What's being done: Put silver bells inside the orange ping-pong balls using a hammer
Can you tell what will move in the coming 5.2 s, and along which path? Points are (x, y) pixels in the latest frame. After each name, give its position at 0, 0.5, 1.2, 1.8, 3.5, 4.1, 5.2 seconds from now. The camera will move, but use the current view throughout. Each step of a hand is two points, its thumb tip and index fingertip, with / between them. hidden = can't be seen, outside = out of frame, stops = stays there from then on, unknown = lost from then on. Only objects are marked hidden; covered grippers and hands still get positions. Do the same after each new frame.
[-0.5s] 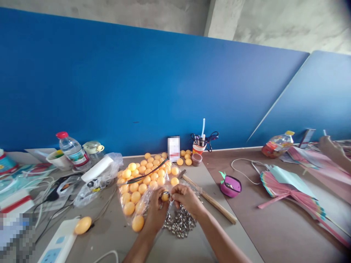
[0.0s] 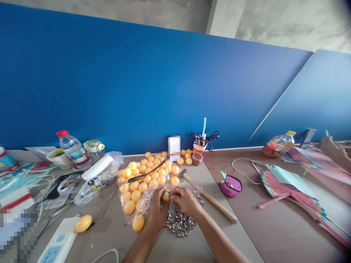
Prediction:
right hand: (172, 198)/(170, 198) (172, 199)/(170, 199) (171, 197)/(171, 197) (170, 197)/(172, 197) (181, 203)/(177, 205) (180, 201)/(176, 205) (175, 196)/(175, 196)

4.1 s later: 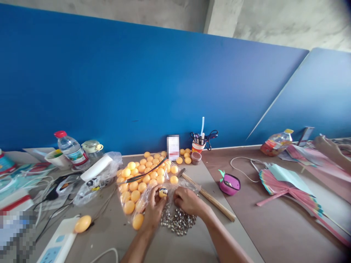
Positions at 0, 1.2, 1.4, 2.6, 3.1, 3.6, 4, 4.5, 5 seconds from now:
orange ping-pong ball with silver studs: (163, 193) (166, 194) (166, 195) (167, 196) (168, 198) (169, 199) (171, 200) (170, 200) (165, 194)
left hand: (166, 195)/(162, 187) (167, 198)/(165, 188) (167, 199)/(166, 189) (167, 200)/(168, 190) (168, 201)/(170, 191) (167, 204)/(171, 192) (167, 205)/(173, 193) (168, 205)/(173, 194) (168, 197)/(165, 188)
right hand: (179, 201)/(176, 204) (174, 195)/(174, 196) (173, 196)/(172, 197) (173, 195)/(172, 196) (172, 197)/(171, 197) (173, 198)/(172, 198) (174, 200)/(174, 200) (175, 199)/(174, 200) (191, 179)/(191, 179)

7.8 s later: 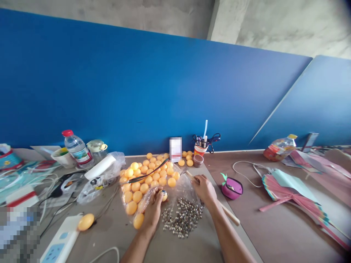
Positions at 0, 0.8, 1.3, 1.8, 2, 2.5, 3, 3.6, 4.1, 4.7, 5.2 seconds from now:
left hand: (161, 191)/(161, 189) (157, 188)/(160, 186) (163, 196)/(159, 187) (168, 195)/(163, 188) (168, 194)/(163, 188) (168, 193)/(163, 187) (166, 194)/(164, 187) (166, 194)/(164, 186) (167, 194)/(164, 188) (167, 196)/(165, 189) (168, 197)/(166, 189)
right hand: (194, 180)/(193, 180) (189, 180)/(185, 180) (179, 208)/(174, 206) (179, 200)/(176, 200) (177, 193)/(178, 194) (173, 193)/(174, 192) (171, 194)/(171, 195) (169, 195)/(170, 197) stops

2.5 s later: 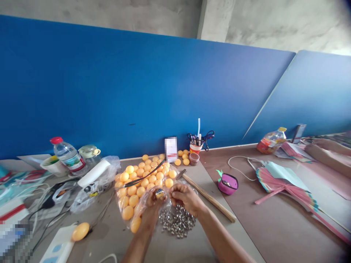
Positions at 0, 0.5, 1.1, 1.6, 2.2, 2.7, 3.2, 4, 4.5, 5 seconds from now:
small silver bell: hidden hidden hidden hidden hidden hidden hidden hidden (172, 205) (170, 191)
right hand: (170, 194)/(171, 193) (168, 195)/(168, 196) (166, 197)/(168, 198) (166, 196)/(167, 199) (167, 198)/(168, 198) (166, 198)/(169, 198) (166, 198)/(169, 198) (180, 216)/(173, 212) (176, 207)/(173, 208) (172, 194)/(171, 192)

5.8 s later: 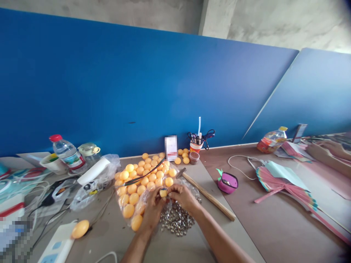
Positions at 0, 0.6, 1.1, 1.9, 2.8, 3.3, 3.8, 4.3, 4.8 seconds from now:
orange ping-pong ball with silver studs: (163, 193) (163, 193) (164, 194) (163, 194) (163, 193) (159, 191) (158, 190) stops
hammer with wooden handle: (207, 195) (207, 195) (207, 195) (207, 195) (207, 195) (206, 194) (200, 186) (187, 199) (189, 200)
left hand: (166, 195)/(165, 188) (166, 196)/(165, 188) (165, 198)/(163, 189) (165, 199)/(164, 189) (165, 197)/(163, 188) (159, 193)/(158, 187) (156, 191)/(156, 186) stops
right hand: (169, 196)/(168, 195) (169, 196)/(169, 197) (169, 197)/(169, 196) (170, 196)/(169, 196) (167, 193)/(170, 193) (192, 183)/(189, 180) (190, 174)/(186, 171) (173, 191)/(174, 200) (175, 191)/(177, 199)

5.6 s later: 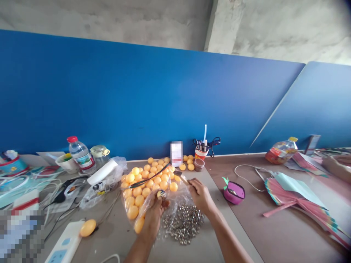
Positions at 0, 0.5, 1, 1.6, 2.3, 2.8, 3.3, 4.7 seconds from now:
hammer with wooden handle: (201, 197) (212, 202) (201, 195) (190, 205) (194, 205) (191, 205) (209, 199) (215, 204)
right hand: (189, 185)/(186, 188) (197, 186)/(195, 186) (189, 185)/(185, 186) (177, 200)/(172, 202) (181, 196)/(176, 200) (180, 199)/(176, 203) (194, 184)/(190, 184) unknown

